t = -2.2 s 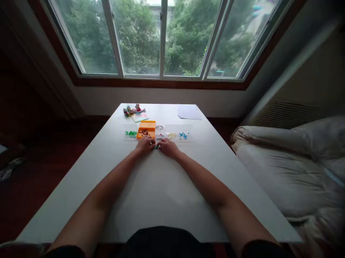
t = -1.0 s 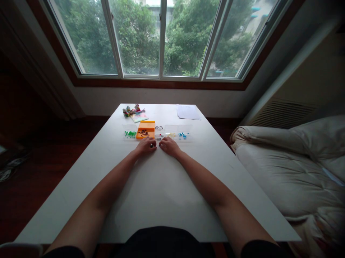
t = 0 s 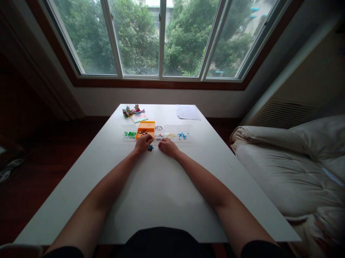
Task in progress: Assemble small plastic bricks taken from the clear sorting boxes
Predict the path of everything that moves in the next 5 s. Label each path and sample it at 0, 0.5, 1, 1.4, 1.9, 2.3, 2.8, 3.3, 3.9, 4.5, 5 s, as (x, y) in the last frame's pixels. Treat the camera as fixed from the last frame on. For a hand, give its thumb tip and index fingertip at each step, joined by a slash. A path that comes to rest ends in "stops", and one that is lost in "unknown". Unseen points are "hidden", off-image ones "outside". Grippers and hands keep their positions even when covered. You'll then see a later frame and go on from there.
small brown brick: (153, 139) (148, 135) (144, 133) hidden hidden hidden hidden hidden hidden hidden hidden
small blue brick: hidden (163, 140) (166, 137) (166, 137) (176, 131) (182, 132) hidden hidden hidden hidden hidden
left hand: (153, 140)/(152, 140) (148, 136)/(148, 135) (144, 134)/(144, 133) (144, 134)/(144, 131) (148, 138)/(150, 137) (148, 140)/(150, 140) (147, 143)/(148, 142) (151, 145)/(151, 144) (153, 144)/(154, 143) (152, 142)/(153, 142) (156, 146)/(156, 145)
right hand: (160, 147)/(159, 148) (165, 142)/(163, 142) (168, 139)/(166, 139) (168, 139)/(166, 139) (178, 133)/(176, 131) (185, 132)/(183, 129) (177, 134)/(174, 132) (173, 137)/(170, 136) (164, 144)/(161, 144) (161, 146)/(159, 145) (162, 146)/(161, 146)

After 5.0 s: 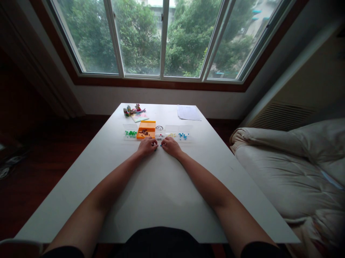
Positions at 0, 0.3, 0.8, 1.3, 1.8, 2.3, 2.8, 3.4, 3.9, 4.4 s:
small blue brick: hidden (163, 141) (174, 133) (187, 130) hidden hidden hidden hidden hidden hidden
left hand: (157, 145)/(157, 145) (156, 146)/(156, 146) (156, 146)/(157, 146) (156, 147)/(158, 146) (157, 145)/(158, 145) (148, 136)/(149, 135) (142, 133)/(144, 131) (154, 144)/(155, 144) (152, 145)/(154, 144) (151, 140)/(153, 140)
right hand: (163, 146)/(162, 145) (165, 144)/(164, 144) (176, 136)/(174, 134) (188, 132)/(187, 130) (177, 134)/(175, 133) (174, 136)/(172, 135) (173, 137)/(170, 136) stops

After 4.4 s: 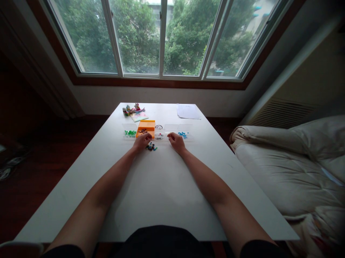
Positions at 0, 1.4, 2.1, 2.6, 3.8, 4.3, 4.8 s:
small brown brick: (151, 138) (149, 136) (142, 132) hidden hidden hidden hidden
left hand: (150, 140)/(152, 139) (147, 137)/(149, 137) (142, 133)/(142, 133) (142, 134)/(143, 132) (151, 145)/(152, 145) (154, 144)/(152, 145) (150, 139)/(149, 142)
right hand: (170, 138)/(168, 138) (167, 140)/(163, 140) (160, 147)/(158, 148) (169, 143)/(167, 144) (183, 131)/(182, 130) (164, 144)/(160, 143) (160, 147)/(158, 147)

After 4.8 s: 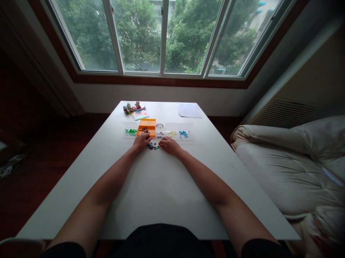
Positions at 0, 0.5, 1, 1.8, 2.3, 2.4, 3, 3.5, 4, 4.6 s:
small green brick: hidden hidden hidden hidden (158, 148) (158, 148) (158, 148) hidden hidden (134, 129)
left hand: (151, 138)/(150, 140) (152, 139)/(151, 141) (157, 145)/(158, 144) (158, 147)/(159, 147) (151, 137)/(153, 137) (150, 136)/(151, 135) (152, 136)/(153, 135) (158, 148)/(159, 148) (158, 148)/(159, 148) (135, 128)/(135, 129)
right hand: (161, 146)/(159, 146) (165, 143)/(164, 144) (173, 133)/(172, 133) (171, 135)/(169, 134) (166, 140)/(164, 140) stops

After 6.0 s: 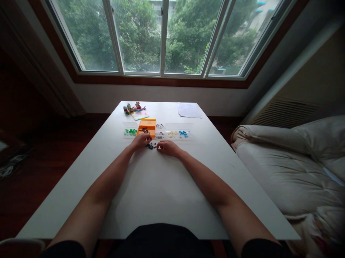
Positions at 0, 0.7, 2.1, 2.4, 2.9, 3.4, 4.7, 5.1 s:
left hand: (150, 141)/(152, 141) (151, 144)/(152, 143) (158, 145)/(160, 145) (158, 146)/(160, 145) (158, 145)/(160, 145) (155, 141)/(158, 140) (153, 141)/(154, 142) (155, 147)/(157, 147)
right hand: (159, 150)/(157, 149) (167, 140)/(166, 139) (170, 137)/(167, 137) (170, 138)/(167, 137) (169, 138)/(167, 138) (169, 138)/(167, 138) (163, 142)/(161, 143) (165, 141)/(163, 142)

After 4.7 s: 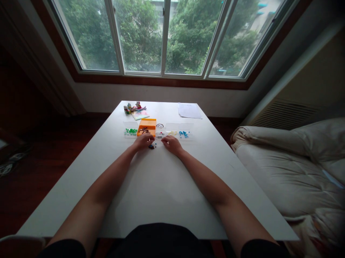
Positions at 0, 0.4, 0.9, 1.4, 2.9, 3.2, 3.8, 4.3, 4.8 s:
left hand: (153, 141)/(154, 141) (155, 147)/(157, 147) (156, 146)/(157, 147) (156, 145)/(157, 145) (144, 132)/(146, 132) (146, 133)/(148, 133) (153, 145)/(154, 144) (154, 146)/(154, 146) (155, 147)/(157, 147)
right hand: (164, 142)/(161, 142) (165, 141)/(164, 141) (165, 141)/(163, 142) (165, 141)/(163, 142) (160, 146)/(157, 144) (157, 151)/(153, 145) (164, 142)/(162, 143) stops

